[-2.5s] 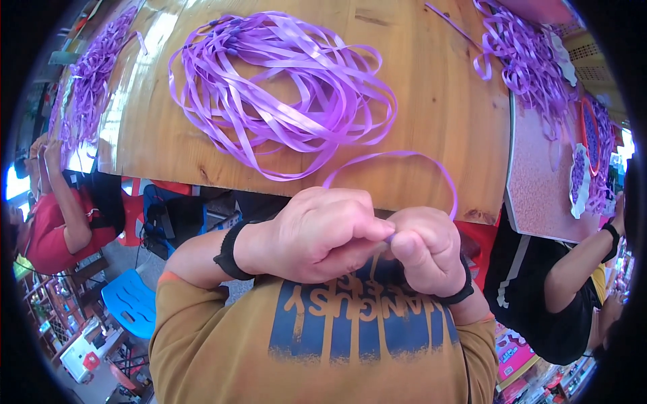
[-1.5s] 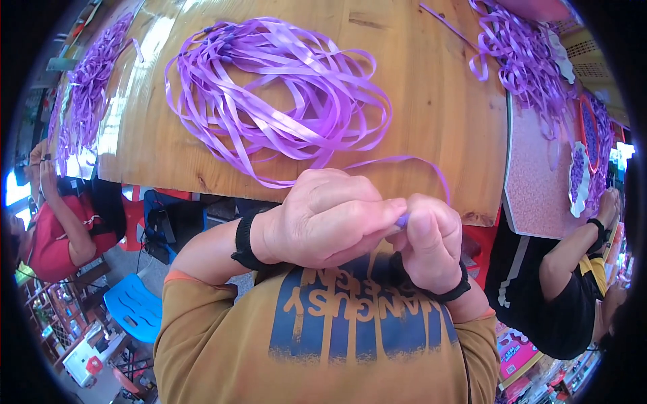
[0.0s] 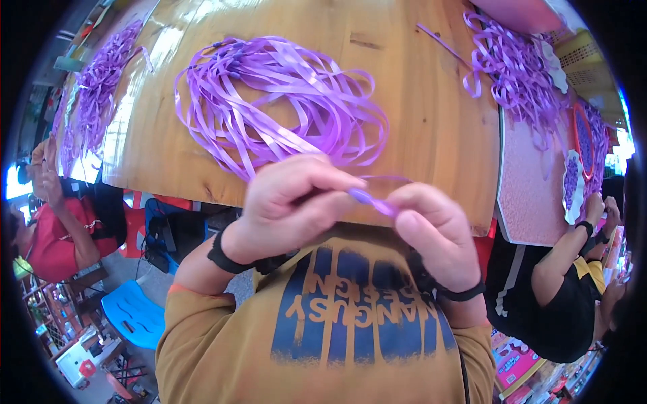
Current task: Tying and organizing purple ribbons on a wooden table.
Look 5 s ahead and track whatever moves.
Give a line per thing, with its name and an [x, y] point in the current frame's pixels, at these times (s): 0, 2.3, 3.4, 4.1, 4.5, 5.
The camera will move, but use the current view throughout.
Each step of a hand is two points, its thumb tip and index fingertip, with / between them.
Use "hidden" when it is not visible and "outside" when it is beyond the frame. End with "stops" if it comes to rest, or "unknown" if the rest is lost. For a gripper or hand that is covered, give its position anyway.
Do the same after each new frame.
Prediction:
purple ribbon with clasp: [460, 59] [488, 80] [506, 218] [436, 173] [426, 176] [397, 165]
left hand: [347, 199]/[357, 185] outside [344, 205]/[344, 206] [306, 199]/[313, 198] [337, 216]/[340, 216] [340, 213]/[340, 214]
right hand: [401, 212]/[388, 209] [454, 116]/[462, 108] [535, 242]/[514, 243] [505, 183]/[508, 149] [370, 230]/[356, 191] [383, 212]/[378, 189]

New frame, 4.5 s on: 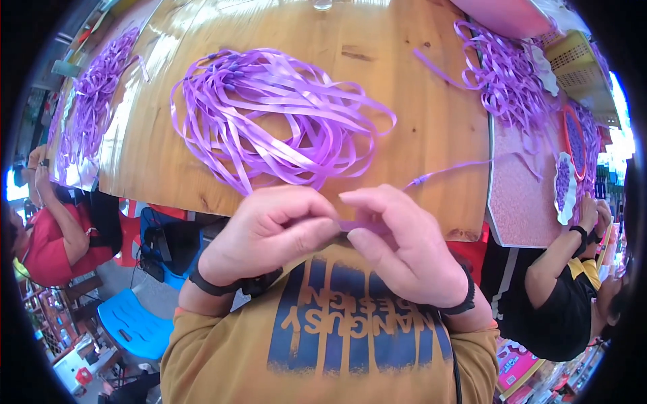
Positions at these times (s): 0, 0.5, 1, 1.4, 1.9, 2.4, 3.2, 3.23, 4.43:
purple ribbon with clasp: [409, 185] [393, 177] [393, 184] [398, 183] [403, 187] [407, 189] [405, 191] stops
left hand: [329, 225]/[332, 224] [332, 222]/[332, 222] [340, 231]/[341, 228] [348, 230]/[353, 215] [358, 211]/[358, 206] [361, 241]/[359, 237] [368, 240]/[370, 231] [368, 239]/[370, 231] [355, 227]/[361, 223]
right hand: [361, 238]/[347, 200] [373, 220]/[368, 198] [366, 235]/[365, 228] [367, 237]/[370, 228] [373, 225]/[377, 215] [375, 234]/[379, 222] [384, 238]/[385, 227] stops

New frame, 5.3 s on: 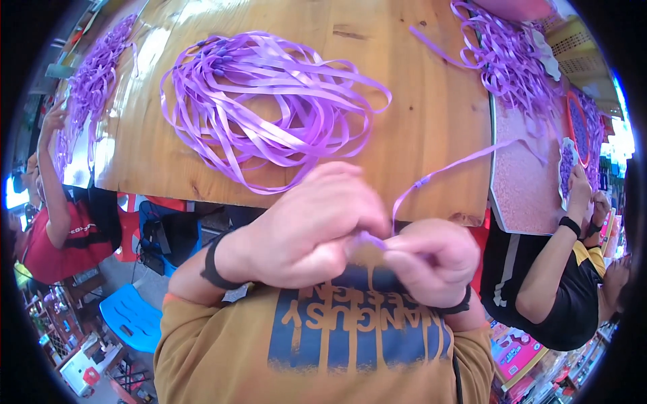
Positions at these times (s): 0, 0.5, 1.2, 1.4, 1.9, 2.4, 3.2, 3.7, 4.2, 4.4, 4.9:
purple ribbon with clasp: [406, 194] [406, 207] [361, 189] [374, 170] [401, 163] [394, 163] [401, 174] [414, 174] [430, 172] [432, 175] [426, 175]
left hand: [354, 246]/[378, 220] [315, 218]/[320, 216] [200, 188]/[207, 196] [283, 186]/[285, 192] [313, 210]/[314, 210] [318, 216]/[319, 215] [316, 217]/[321, 186] [317, 231]/[320, 230] [343, 216]/[342, 212] [346, 224]/[351, 221] [362, 225]/[363, 223]
right hand: [383, 260]/[388, 248] [598, 200]/[593, 189] [593, 187]/[588, 177] [559, 166]/[583, 151] [352, 217]/[344, 184] [327, 233]/[312, 181] [349, 215]/[354, 202] [340, 217]/[343, 209] [359, 212]/[362, 193] [368, 218]/[366, 202] [378, 228]/[380, 224]

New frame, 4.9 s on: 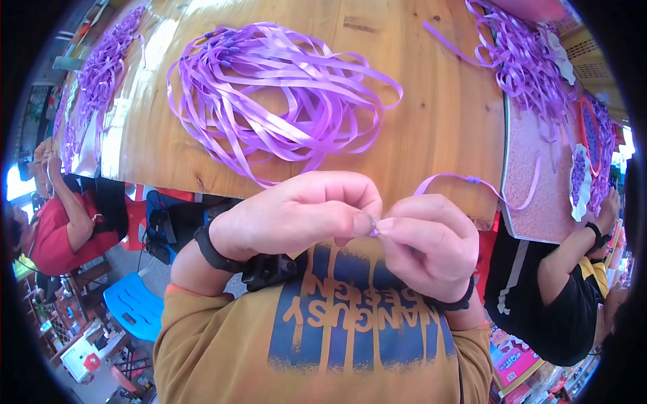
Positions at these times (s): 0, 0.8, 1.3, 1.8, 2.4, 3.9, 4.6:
purple ribbon with clasp: [437, 177] [441, 174] [435, 174] [424, 184] [417, 191] [440, 201] [409, 225]
left hand: [367, 226]/[368, 224] [375, 219]/[385, 210] [376, 208]/[381, 202] [357, 213]/[360, 208] [356, 225]/[371, 218] [229, 93]/[224, 69] [383, 232]/[410, 215]
right hand: [384, 229]/[386, 225] [400, 207]/[409, 200] [397, 212]/[403, 203] [386, 225]/[393, 218] [383, 237]/[391, 236] [470, 209]/[459, 193] [405, 236]/[404, 218]

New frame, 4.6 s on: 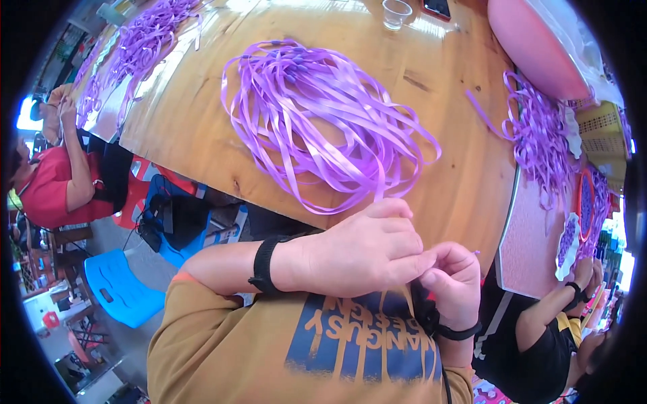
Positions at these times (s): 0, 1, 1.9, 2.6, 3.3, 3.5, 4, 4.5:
purple ribbon with clasp: [430, 265] [345, 173] [375, 218] [377, 222] [449, 234] [469, 248] [464, 264] [463, 264]
left hand: [409, 267]/[434, 256] [145, 138]/[150, 106] [170, 138]/[181, 124] [161, 154]/[164, 142] [308, 172]/[319, 157] [449, 266]/[459, 257] [463, 264]/[471, 257] [458, 261]/[459, 259]
right hand: [424, 273]/[424, 258] [566, 272]/[563, 260] [550, 276]/[546, 272] [539, 269]/[538, 265] [532, 276]/[510, 272] [509, 276]/[481, 273] [477, 263]/[445, 271] [477, 270]/[447, 280]

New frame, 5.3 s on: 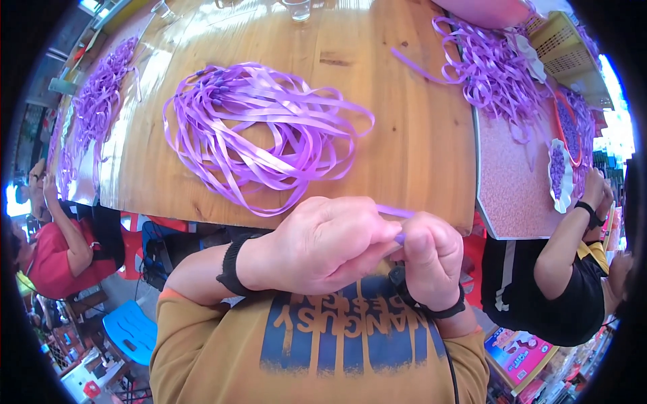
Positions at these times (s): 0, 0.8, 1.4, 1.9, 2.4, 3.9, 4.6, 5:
purple ribbon with clasp: [397, 220] [390, 219] [385, 216] [372, 210] hidden hidden hidden hidden
purple ribbon with clasp: [420, 70] [420, 70] [420, 70] [420, 70] [420, 70] [449, 76] [412, 215] [388, 180]
left hand: [387, 241]/[400, 232] [381, 228]/[391, 214] [372, 243]/[385, 233] [355, 209]/[361, 198] [183, 125]/[179, 113] [429, 88]/[422, 82] [189, 187]/[197, 196] [190, 176]/[193, 181]
right hand: [406, 232]/[396, 249] [409, 228]/[383, 227] [401, 223]/[384, 253] [384, 222]/[376, 229] [403, 219]/[405, 176] [431, 230]/[425, 249] [491, 225]/[485, 215] [516, 199]/[508, 189]

